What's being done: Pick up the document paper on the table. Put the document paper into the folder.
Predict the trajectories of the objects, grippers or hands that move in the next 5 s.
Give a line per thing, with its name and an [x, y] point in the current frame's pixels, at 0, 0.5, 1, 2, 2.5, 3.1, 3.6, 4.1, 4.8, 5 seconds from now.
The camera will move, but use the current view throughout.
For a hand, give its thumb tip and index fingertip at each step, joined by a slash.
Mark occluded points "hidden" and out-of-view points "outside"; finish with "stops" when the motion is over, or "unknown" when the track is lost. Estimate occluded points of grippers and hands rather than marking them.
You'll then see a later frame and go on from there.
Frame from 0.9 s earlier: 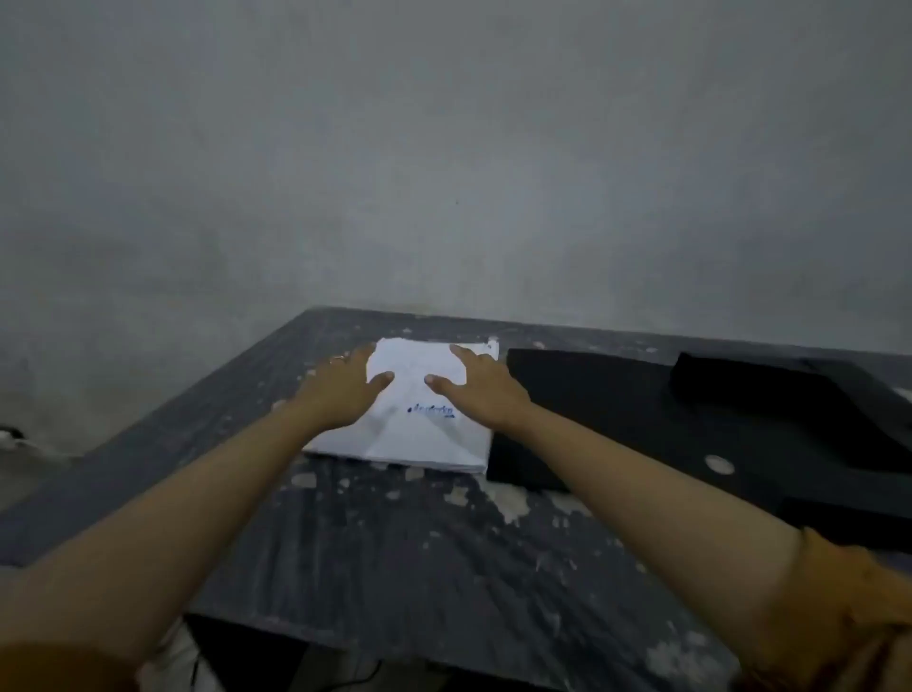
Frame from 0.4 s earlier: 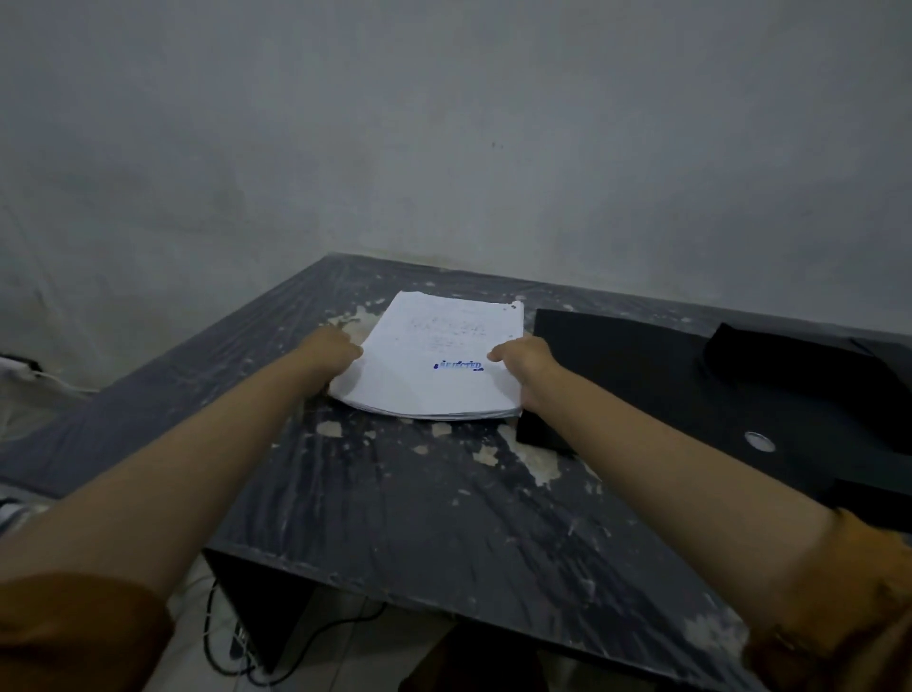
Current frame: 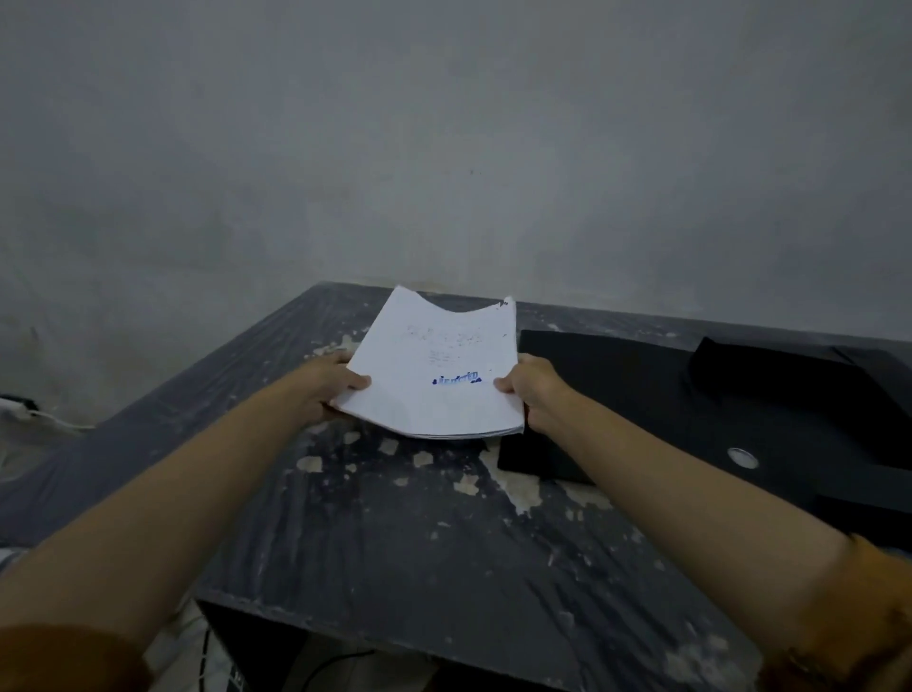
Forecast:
stack of white stamped papers: [440, 364] [617, 265] [644, 284] [672, 284] [644, 290] [622, 367] [639, 407] [686, 413] [762, 420] [771, 420]
left hand: [369, 381]/[364, 363] [530, 348]/[508, 314] [560, 373]/[545, 327] [583, 117]/[583, 136] [555, 325]/[545, 313] [541, 373]/[528, 361] [555, 400]/[546, 388] [598, 403]/[587, 390] [665, 413]/[655, 400] [673, 414]/[661, 401]
right hand: [502, 388]/[498, 366] [677, 343]/[683, 306] [698, 379]/[700, 341] [790, 127]/[810, 161] [699, 332]/[688, 317] [675, 387]/[668, 380] [714, 408]/[703, 386] [774, 417]/[747, 404] [891, 416]/[882, 388] [893, 423]/[897, 392]

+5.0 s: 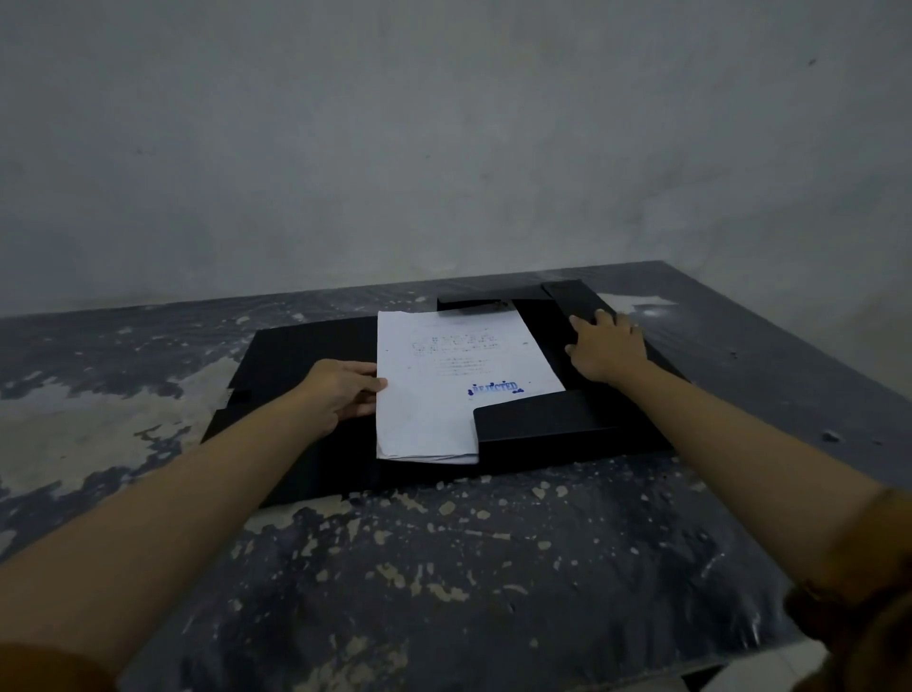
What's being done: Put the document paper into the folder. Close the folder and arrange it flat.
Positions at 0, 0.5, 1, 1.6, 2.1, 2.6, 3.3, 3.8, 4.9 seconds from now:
stack of white stamped papers: [457, 374] [475, 371] [491, 367] [485, 375] [485, 375] [485, 375] [485, 375] [485, 375] hidden
black box folder: [492, 402] [492, 402] [492, 402] [492, 402] [492, 402] [379, 390] [452, 386] [528, 369] [519, 364]
left hand: [387, 388]/[387, 375] [406, 386]/[402, 374] [438, 391]/[441, 377] [388, 401]/[355, 378] unknown
right hand: [570, 345]/[576, 316] [581, 342]/[570, 318] [537, 347]/[531, 326] [425, 357]/[401, 325] [232, 462]/[147, 512] [194, 493]/[163, 523] [348, 295]/[374, 314] [553, 325]/[579, 323] [552, 348]/[570, 342]

